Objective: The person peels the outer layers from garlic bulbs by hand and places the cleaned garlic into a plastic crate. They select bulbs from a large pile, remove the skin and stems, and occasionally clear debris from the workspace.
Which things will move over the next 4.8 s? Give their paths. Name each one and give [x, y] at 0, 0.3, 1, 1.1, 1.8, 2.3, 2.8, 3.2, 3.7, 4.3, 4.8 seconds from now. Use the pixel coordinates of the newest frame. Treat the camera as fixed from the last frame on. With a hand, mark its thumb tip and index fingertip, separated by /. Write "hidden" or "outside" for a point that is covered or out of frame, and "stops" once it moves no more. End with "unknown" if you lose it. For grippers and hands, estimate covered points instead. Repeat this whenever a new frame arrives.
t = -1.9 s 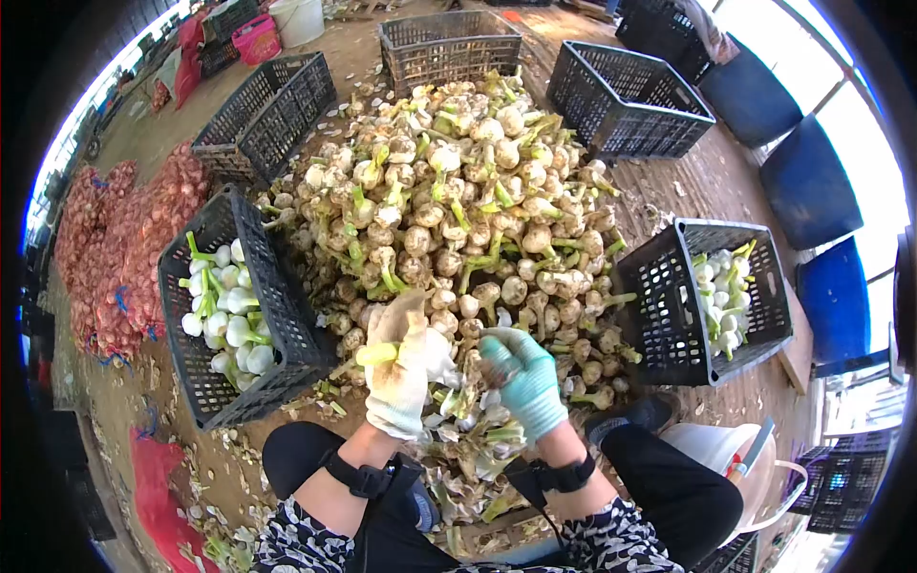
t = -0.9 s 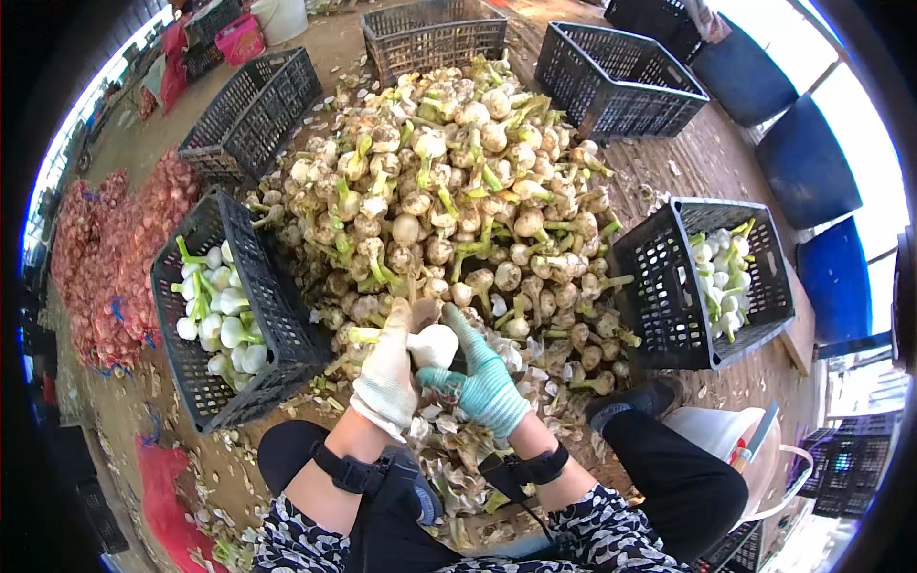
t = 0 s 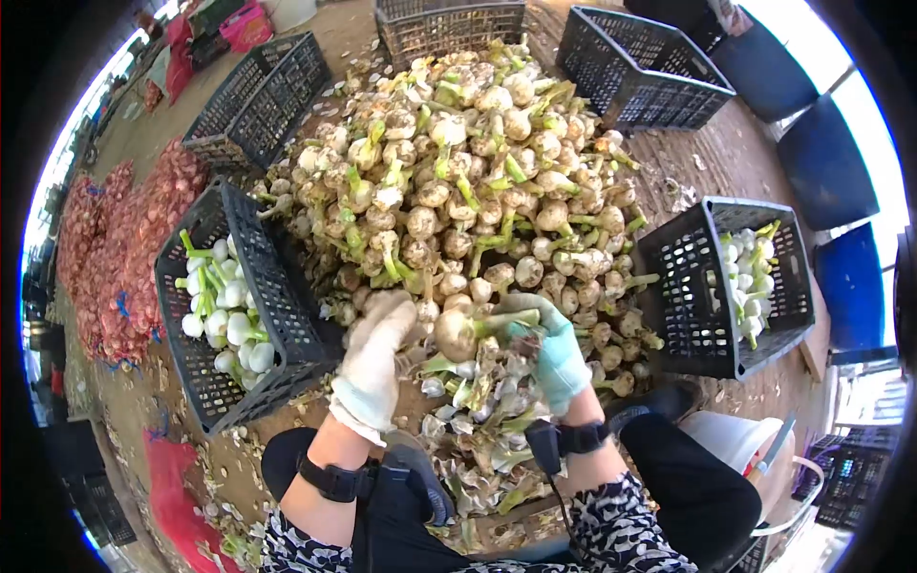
large garlic bulb with thick green stem: [458, 334] [465, 356] [473, 353] [477, 356] [459, 351] [485, 353] [491, 377] [456, 368] [457, 354] [447, 371] [262, 321]
left hand: [399, 304]/[411, 297] [455, 348]/[467, 315] [514, 391]/[465, 302] [517, 395]/[476, 304] [423, 314]/[465, 307] [477, 357]/[482, 311] [496, 417]/[492, 332] [448, 345]/[456, 308] [433, 325]/[450, 316] [408, 347]/[420, 299] [215, 316]/[261, 277]
right hand: [508, 323]/[507, 298] [537, 314]/[528, 296] [501, 338]/[500, 314] [509, 336]/[505, 313] [494, 353]/[494, 324] [541, 351]/[535, 335] [535, 356]/[530, 321] [484, 377]/[491, 347] [504, 341]/[508, 321] [479, 365]/[484, 349] [480, 351]/[480, 341]

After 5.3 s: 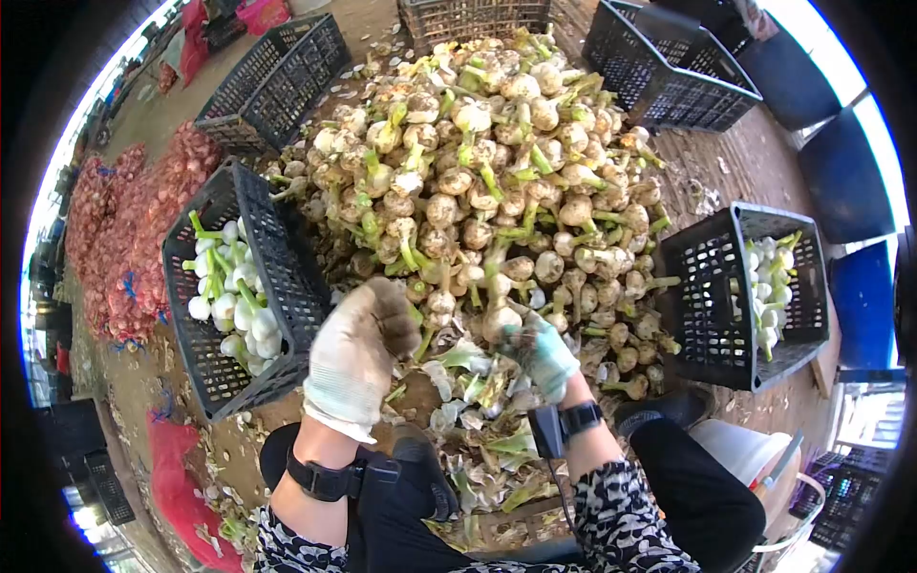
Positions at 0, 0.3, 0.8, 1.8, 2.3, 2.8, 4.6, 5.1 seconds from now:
garlic bulb with yellowish stem: [500, 321] [481, 339] [499, 343] [493, 339] [498, 364] [506, 373] [427, 362] [412, 340]
left hand: [363, 290]/[389, 288] [450, 318]/[494, 313] [499, 380]/[493, 318] [500, 351]/[477, 306] [519, 405]/[507, 332] [516, 417]/[514, 338] [404, 309]/[432, 290] [366, 296]/[412, 304]
right hand: [509, 324]/[503, 306] [506, 358]/[499, 315] [545, 320]/[524, 305] [524, 351]/[524, 331] [570, 337]/[564, 318] [538, 341]/[530, 325] [510, 379]/[510, 328] [531, 321]/[547, 300]

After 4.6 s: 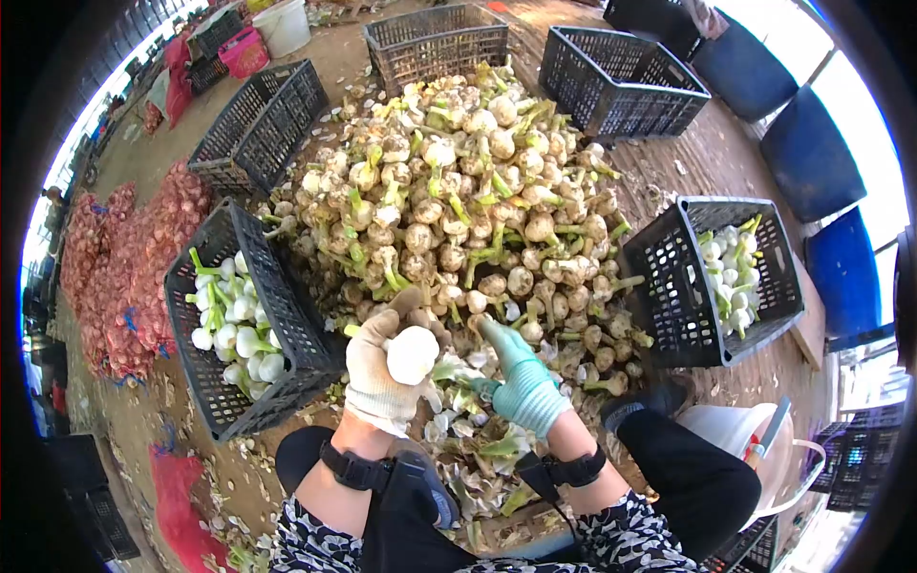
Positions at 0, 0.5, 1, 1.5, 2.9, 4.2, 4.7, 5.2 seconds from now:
garlic bulb with yellowish stem: [411, 354] [399, 341] [428, 321] hidden hidden hidden hidden hidden
garlic bulb with long pale green stem: hidden hidden hidden [554, 314] [504, 335] [495, 350] [510, 350] [518, 349]
left hand: [390, 311]/[411, 294] [358, 307]/[396, 311] [416, 290]/[435, 293] [498, 297]/[515, 304] [519, 369]/[505, 308] [476, 337]/[502, 333] [523, 371]/[507, 328] [534, 380]/[522, 323]
right hand: [486, 372]/[481, 327] [504, 326]/[516, 306] [550, 281]/[553, 274] [603, 290]/[596, 267] [535, 337]/[536, 314] [522, 348]/[527, 329] [528, 362]/[540, 350] [548, 365]/[549, 347]

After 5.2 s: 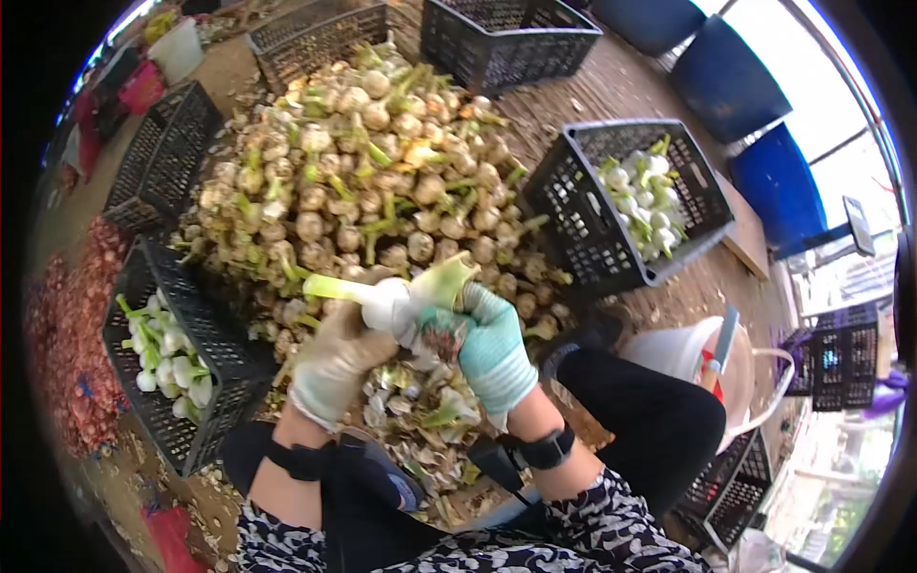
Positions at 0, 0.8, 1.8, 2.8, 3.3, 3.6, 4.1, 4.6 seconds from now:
garlic bulb with long pale green stem: [388, 305] [378, 302] [343, 334] [342, 315] [326, 338] [248, 325] [274, 331] hidden
left hand: [401, 332]/[391, 279] [371, 338]/[377, 269] [317, 282]/[352, 277] [320, 285]/[334, 269] [307, 306]/[322, 286] [229, 301]/[237, 275] [256, 306]/[265, 282] [183, 299]/[217, 278]
right hand: [426, 315]/[424, 297] [386, 332]/[397, 272] [390, 318]/[389, 310] [409, 303]/[405, 279] [365, 357]/[352, 343] [387, 281]/[387, 263] [302, 313]/[296, 284] [378, 281]/[371, 255]

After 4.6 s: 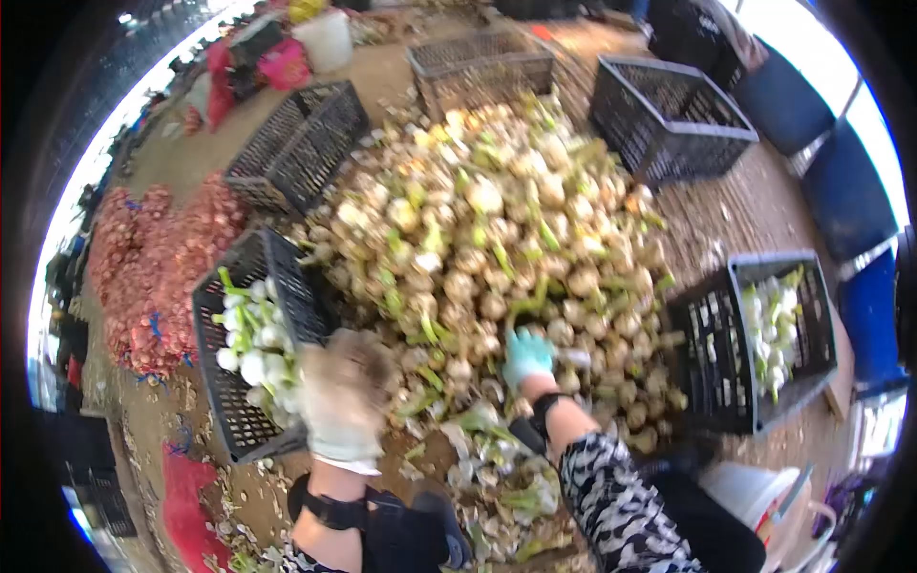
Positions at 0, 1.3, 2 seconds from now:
left hand: [325, 359]/[371, 347] [505, 427]/[486, 367] [513, 441]/[502, 380]
right hand: [511, 359]/[511, 331] [524, 389]/[518, 381] [533, 390]/[522, 376]

